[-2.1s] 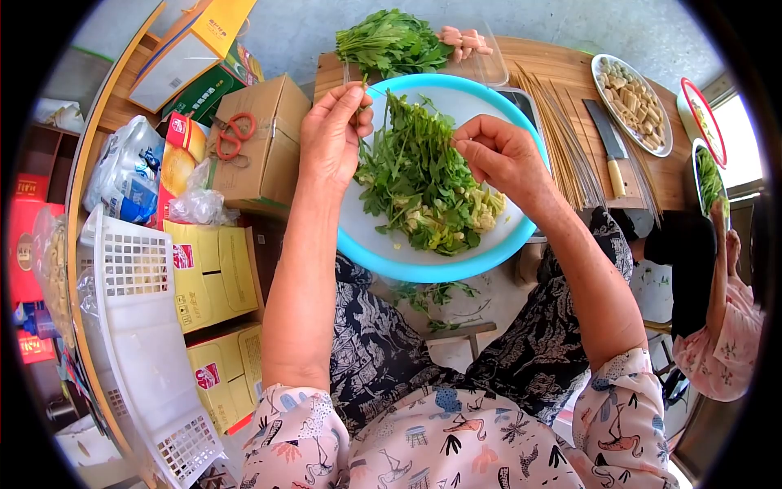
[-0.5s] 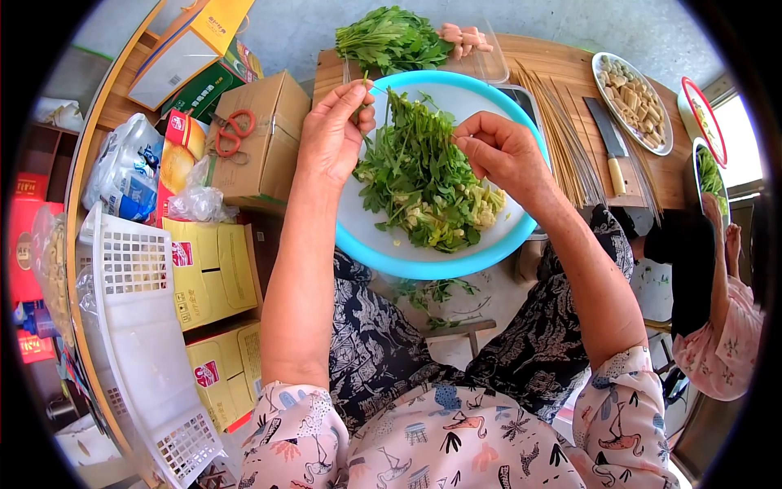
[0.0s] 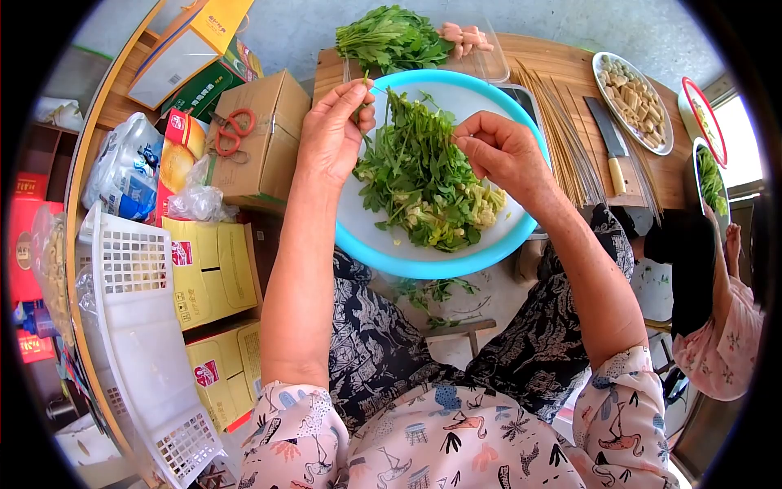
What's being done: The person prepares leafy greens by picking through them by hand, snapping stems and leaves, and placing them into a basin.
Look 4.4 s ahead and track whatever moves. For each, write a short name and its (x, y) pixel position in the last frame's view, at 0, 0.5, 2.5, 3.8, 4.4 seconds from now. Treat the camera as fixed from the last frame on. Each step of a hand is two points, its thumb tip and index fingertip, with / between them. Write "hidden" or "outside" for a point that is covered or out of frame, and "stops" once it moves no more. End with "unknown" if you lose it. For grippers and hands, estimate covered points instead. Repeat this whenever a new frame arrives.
leafy green sprig: (363, 108) (362, 109) (359, 110) (356, 120) (356, 123)

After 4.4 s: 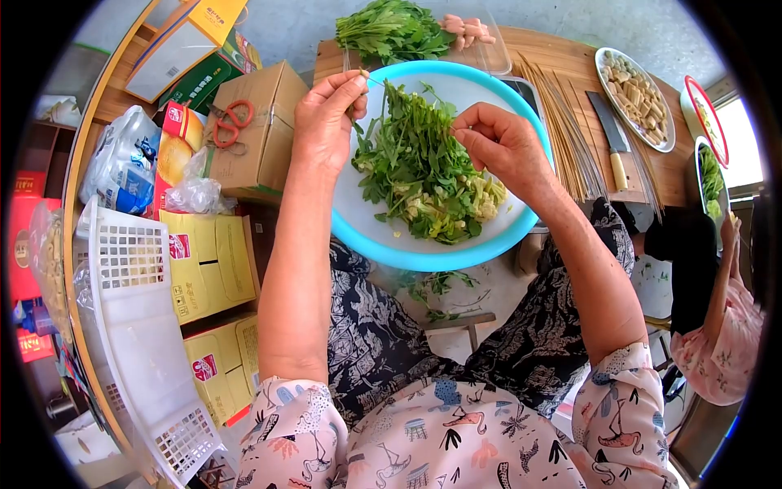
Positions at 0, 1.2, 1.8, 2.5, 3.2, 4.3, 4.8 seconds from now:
skewer threaded with leafy greens: (419, 125) (459, 99) (501, 121) (466, 74) (401, 106) (400, 111) (401, 116)
leafy green sprig: hidden hidden hidden (386, 136) (345, 92) (346, 100) (360, 108)
left hand: (359, 81)/(361, 75) (393, 84)/(400, 90) (415, 183)/(416, 174) (386, 99)/(394, 97) (342, 66)/(354, 66) (342, 73)/(351, 69) (357, 80)/(363, 77)
right hand: (460, 133)/(461, 139) (502, 93)/(500, 103) (537, 85)/(532, 96) (507, 82)/(502, 90) (445, 118)/(446, 125) stops

